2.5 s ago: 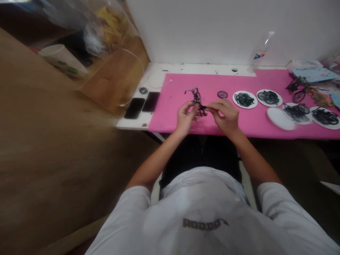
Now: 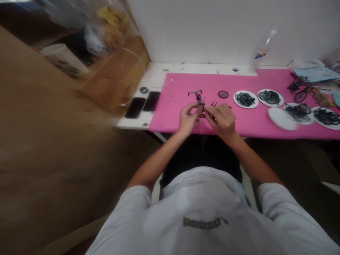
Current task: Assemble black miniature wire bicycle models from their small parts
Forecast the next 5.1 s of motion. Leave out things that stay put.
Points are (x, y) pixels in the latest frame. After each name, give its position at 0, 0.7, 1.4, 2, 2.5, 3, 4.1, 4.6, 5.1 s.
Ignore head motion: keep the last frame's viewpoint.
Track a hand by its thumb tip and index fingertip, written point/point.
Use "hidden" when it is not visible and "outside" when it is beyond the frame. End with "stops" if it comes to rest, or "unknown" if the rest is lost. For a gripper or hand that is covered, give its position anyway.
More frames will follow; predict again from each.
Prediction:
small black screwdriver: (229, 107) (229, 107) (229, 107) (229, 107) (229, 107) (229, 107) (229, 100) (211, 106) (207, 109)
left hand: (203, 105)/(203, 105) (203, 108)/(202, 106) (202, 105)/(202, 104) (194, 99)/(204, 102) (201, 106)/(202, 102) (199, 105)/(200, 103) (195, 107)/(196, 106) stops
right hand: (206, 112)/(203, 109) (203, 116)/(201, 115) (202, 113)/(200, 105) (203, 112)/(200, 106) (202, 114)/(202, 105) (196, 119)/(199, 103) (227, 98)/(226, 99) (209, 106)/(207, 105) (205, 109)/(203, 108)

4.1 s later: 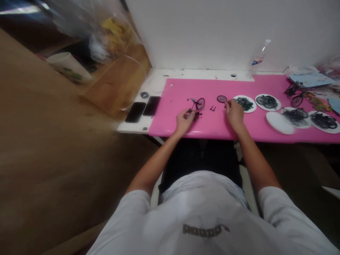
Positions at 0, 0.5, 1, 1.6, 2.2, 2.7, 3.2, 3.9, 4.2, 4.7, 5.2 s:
small black screwdriver: (227, 105) (210, 110) (206, 114) stops
right hand: (225, 103)/(224, 103) (207, 110)/(205, 110) (204, 114)/(202, 113) (202, 115)/(200, 114) (203, 115)/(201, 114) stops

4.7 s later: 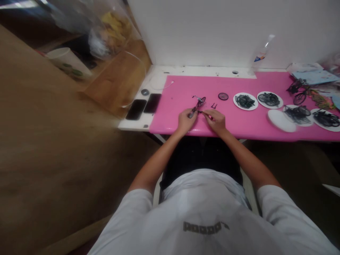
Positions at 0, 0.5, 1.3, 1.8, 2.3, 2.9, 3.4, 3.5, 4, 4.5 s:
small black screwdriver: (208, 115) (207, 114) (205, 112) (205, 113) (204, 113) (204, 113) (206, 114) (207, 114) (206, 113) (223, 104)
right hand: (204, 114)/(201, 113) (204, 112)/(203, 115) (201, 114)/(202, 113) (204, 112)/(203, 116) (202, 113)/(204, 115) (203, 113)/(205, 113) (202, 113)/(205, 115) (202, 113)/(205, 116) (204, 112)/(206, 117) (220, 102)/(221, 107)

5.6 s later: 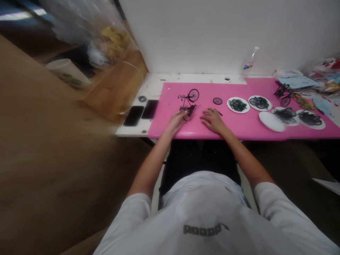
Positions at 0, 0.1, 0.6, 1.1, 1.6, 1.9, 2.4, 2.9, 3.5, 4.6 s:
left hand: (189, 111)/(188, 107) (187, 110)/(187, 107) (187, 110)/(187, 109) (188, 111)/(186, 109) (189, 112)/(184, 110) (189, 113)/(185, 110) (190, 113)/(185, 110) (190, 113)/(184, 110) (190, 114)/(183, 111) (191, 114)/(185, 110)

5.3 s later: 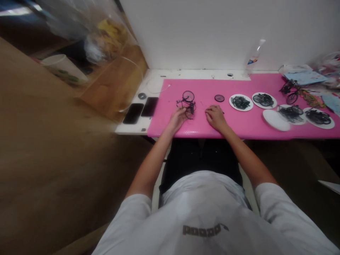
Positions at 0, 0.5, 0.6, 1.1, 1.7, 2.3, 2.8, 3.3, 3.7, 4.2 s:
left hand: (186, 109)/(186, 107) (185, 112)/(186, 107) (186, 114)/(187, 107) (189, 116)/(187, 107) (191, 115)/(186, 107) (193, 116)/(189, 108) stops
right hand: (206, 113)/(203, 113) (209, 113)/(206, 113) (209, 113)/(206, 113) (209, 112)/(205, 110) (203, 114)/(201, 112) (198, 117)/(200, 113) stops

